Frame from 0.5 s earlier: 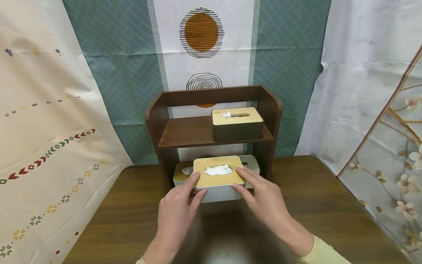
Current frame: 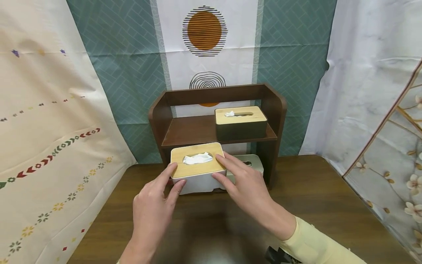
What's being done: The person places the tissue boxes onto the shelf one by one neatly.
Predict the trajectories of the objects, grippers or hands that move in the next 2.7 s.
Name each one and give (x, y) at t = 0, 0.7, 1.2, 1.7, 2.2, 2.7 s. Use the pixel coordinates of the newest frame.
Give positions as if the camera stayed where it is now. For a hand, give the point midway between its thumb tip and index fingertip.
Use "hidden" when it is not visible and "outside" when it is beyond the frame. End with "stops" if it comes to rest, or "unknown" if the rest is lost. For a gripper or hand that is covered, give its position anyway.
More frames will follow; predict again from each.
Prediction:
white tissue box with wooden lid: (198, 167) (187, 142) (186, 131) (188, 127) (189, 125) hidden
left hand: (179, 174) (166, 145) (166, 133) (168, 125) (172, 123) unknown
right hand: (213, 167) (199, 139) (196, 126) (197, 121) (198, 119) unknown

